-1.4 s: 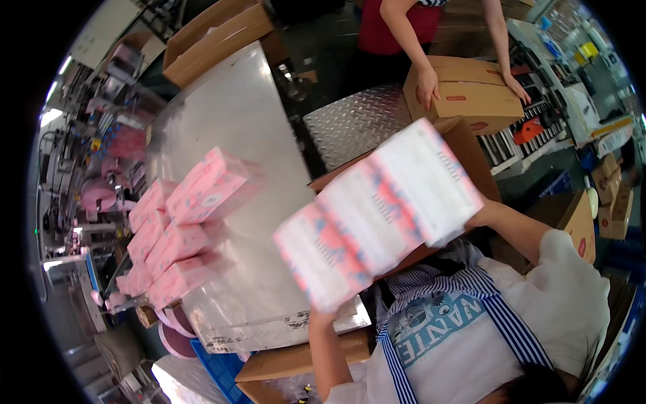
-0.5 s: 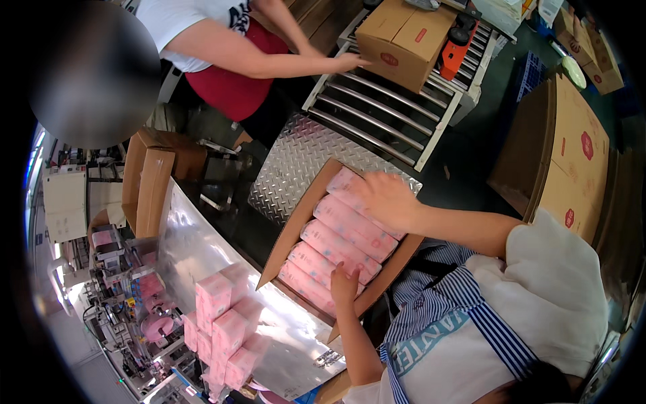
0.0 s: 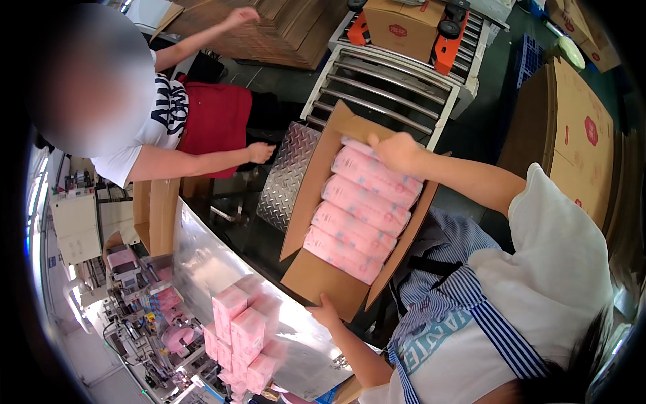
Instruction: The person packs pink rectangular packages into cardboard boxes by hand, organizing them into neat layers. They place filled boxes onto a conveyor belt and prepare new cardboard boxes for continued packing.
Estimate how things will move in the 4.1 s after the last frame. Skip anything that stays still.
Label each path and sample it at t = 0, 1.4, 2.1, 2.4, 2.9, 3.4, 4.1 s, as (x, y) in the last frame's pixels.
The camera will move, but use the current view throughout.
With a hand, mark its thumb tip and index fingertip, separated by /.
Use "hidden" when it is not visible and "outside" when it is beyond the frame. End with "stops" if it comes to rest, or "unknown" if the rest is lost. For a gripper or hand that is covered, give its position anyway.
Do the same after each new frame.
cardboard box with red logo: (358, 214) (374, 85) (397, 18) (396, 12) (411, 7) (404, 13) hidden
cardboard box with red logo: (582, 151) (582, 151) (582, 151) (582, 151) (582, 151) (582, 151) (586, 165)
left hand: (322, 291)/(309, 295) (348, 178)/(347, 182) (371, 66)/(351, 79) (385, 56)/(366, 59) (373, 176)/(361, 172) (265, 69)/(248, 62) (356, 171)/(338, 163)
right hand: (386, 159)/(381, 145) (376, 60)/(377, 48) (396, 71)/(391, 51) (410, 67)/(401, 52) (432, 53)/(422, 40) (498, 214)/(499, 214) (537, 219)/(538, 215)

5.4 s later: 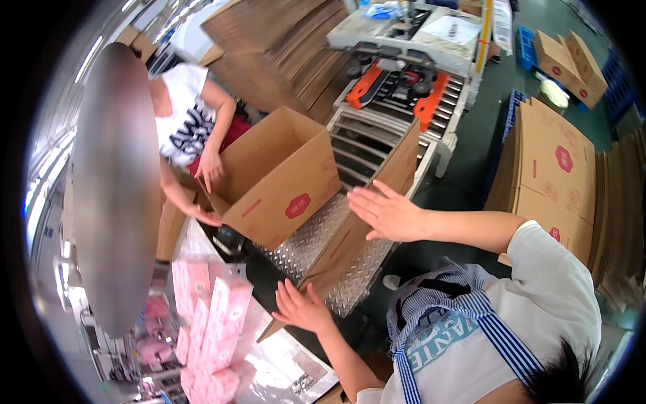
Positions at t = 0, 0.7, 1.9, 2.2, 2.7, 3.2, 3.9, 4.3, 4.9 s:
cardboard box with red logo: (353, 232) (327, 240) (327, 234) (329, 233) (321, 263) (335, 229) (349, 250) (292, 283) (300, 279)
pair of pink tissue packs: hidden hidden hidden hidden hidden hidden hidden (222, 325) (249, 344)
left hand: (310, 284)/(288, 282) (309, 287)/(289, 277) (305, 265)/(302, 253) (319, 267)/(305, 257) (255, 311)/(257, 311) (289, 302)/(290, 302) (304, 313)/(297, 318) (266, 337)/(265, 337) (259, 356)/(258, 359)
right hand: (372, 231)/(355, 197) (336, 210)/(329, 182) (377, 226)/(352, 212) (303, 199)/(293, 186) (369, 199)/(377, 202) (319, 226)/(321, 224) (375, 177)/(372, 161) (243, 280)/(229, 274) (240, 337)/(241, 328)

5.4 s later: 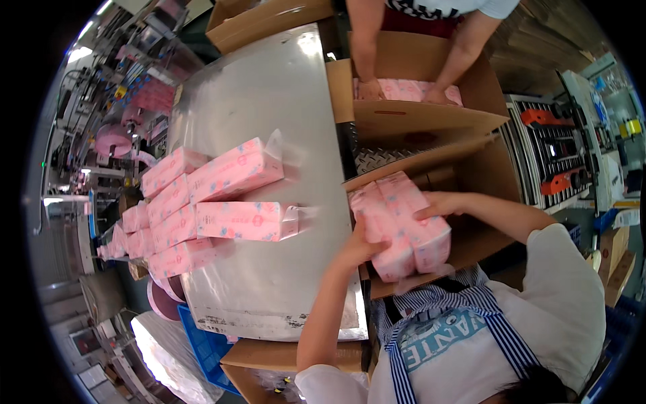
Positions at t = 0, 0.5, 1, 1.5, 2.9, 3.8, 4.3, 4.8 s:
pair of pink tissue packs: (400, 224) (381, 228) stops
bunch of three pink tissue packs: hidden (264, 199) (244, 211) (277, 259) (459, 210) (440, 211) stops
left hand: (385, 242)/(365, 217) (317, 212)/(301, 205) (226, 208)/(208, 209) (256, 265)/(239, 254) (421, 221)/(411, 216) (319, 377)/(312, 378) (304, 347)/(300, 347) (305, 382)/(302, 380)
right hand: (414, 219)/(408, 214) (392, 240)/(392, 233) (292, 190)/(280, 145) (307, 211)/(311, 188) (481, 220)/(492, 203) (427, 215)/(414, 202) (440, 218)/(437, 214) (405, 231)/(400, 226)

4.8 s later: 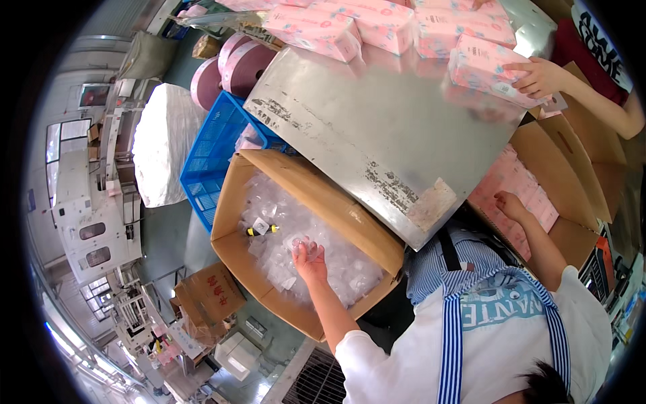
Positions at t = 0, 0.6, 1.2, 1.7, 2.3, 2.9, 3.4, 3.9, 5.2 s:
small clear plastic packets: (304, 246) (499, 193) (496, 208) (504, 203) hidden hidden hidden hidden hidden
pair of pink tissue packs: hidden hidden hidden hidden (401, 37) (405, 45) (440, 105) (530, 153) (505, 192)
bunch of three pink tissue packs: hidden hidden hidden hidden hidden hidden hidden (422, 13) (449, 55)
left hand: (300, 245)/(299, 241) (496, 207)/(494, 202) (501, 200)/(497, 180) (499, 184)/(506, 184) (400, 33)/(384, 19) (379, 37)/(373, 25) (406, 110)/(389, 99) (486, 185)/(481, 155) (459, 109)/(456, 87)
right hand: (497, 202)/(495, 195) (511, 182)/(506, 176) (551, 207)/(545, 207) (511, 216)/(509, 204) (492, 209)/(490, 202) (438, 123)/(445, 81) (461, 98)/(462, 89) (534, 205)/(549, 174) (464, 69)/(467, 63)

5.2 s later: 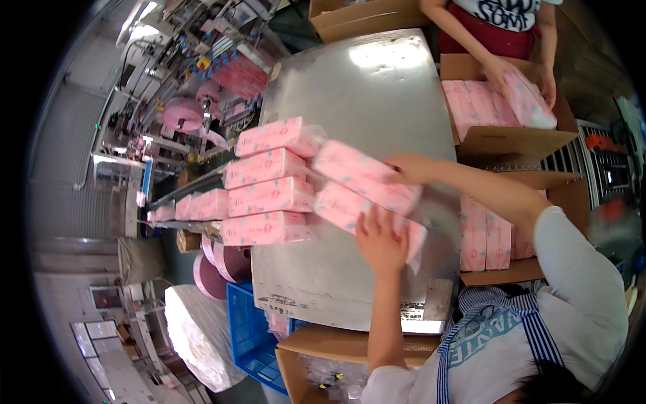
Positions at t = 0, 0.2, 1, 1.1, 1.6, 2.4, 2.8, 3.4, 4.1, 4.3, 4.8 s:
cardboard box with red logo: (515, 227) (515, 227) (515, 227) (515, 227) (515, 227) (515, 227) (524, 221) (533, 228) (554, 229) (551, 218) (554, 229)
bunch of three pink tissue packs: (365, 199) (398, 229) (385, 235) (395, 237) (494, 232) (564, 220) (560, 217) (584, 215) stops
pink tissue pack: hidden hidden hidden hidden hidden hidden (408, 183) (385, 173) (356, 250) stops
left hand: (404, 226)/(389, 212) (380, 231)/(363, 217) (337, 252)/(338, 245) (344, 256)/(340, 247) (417, 287)/(404, 265) (513, 233)/(513, 215) (495, 241)/(491, 226) (412, 188)/(403, 147) (519, 246)/(526, 220) (520, 237)/(522, 216) (512, 233)/(496, 221)
right hand: (386, 183)/(385, 168) (445, 223)/(445, 210) (406, 194)/(403, 184) (416, 199)/(407, 179) (515, 260)/(519, 189) (542, 209)/(540, 203) (576, 231)/(577, 223) (581, 231)/(582, 224) (576, 288)/(570, 258) (569, 253)/(572, 233) (571, 221)/(577, 213)

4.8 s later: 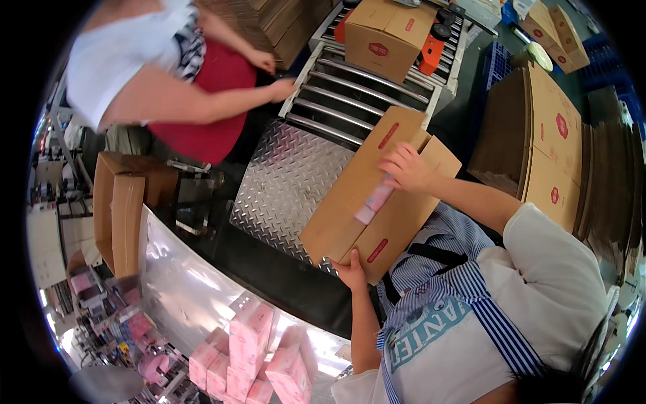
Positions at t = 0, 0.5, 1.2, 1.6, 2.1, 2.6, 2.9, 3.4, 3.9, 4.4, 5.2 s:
cardboard box with red logo: (380, 200) (370, 136) (383, 45) (390, 25) (390, 23) (390, 23) (390, 23) hidden hidden hidden hidden
pink tissue pack: (289, 376) (289, 376) (289, 376) (289, 376) (289, 376) (289, 376) (289, 376) (289, 376) (291, 385) outside hidden
pink tissue pack: (250, 334) (250, 334) (250, 334) (250, 334) (310, 246) (320, 226) (346, 238) (354, 341) (308, 376) hidden hidden
pink tissue pack: hidden hidden hidden hidden (254, 333) (254, 333) (254, 333) (259, 321) (272, 346) (309, 394) hidden
pink tissue pack: hidden hidden hidden hidden hidden (245, 381) (245, 381) (245, 381) (282, 390) hidden hidden
left hand: (352, 250)/(334, 250) (348, 209)/(347, 210) (355, 84)/(351, 95) (380, 74)/(369, 80) (329, 248)/(293, 231) (340, 246)/(319, 236) (371, 253)/(347, 250) (365, 371)/(343, 389) (306, 392)/(307, 403) (307, 366)/(294, 364) (444, 228)/(438, 213)
right hand: (384, 181)/(381, 166) (366, 79)/(373, 73) (380, 34)/(378, 23) (396, 70)/(384, 51) (428, 81)/(419, 66) (337, 215)/(343, 207) (356, 235)/(331, 230) (284, 300)/(248, 308) (284, 347)/(273, 340) (354, 334)/(341, 337) (520, 215)/(517, 204)

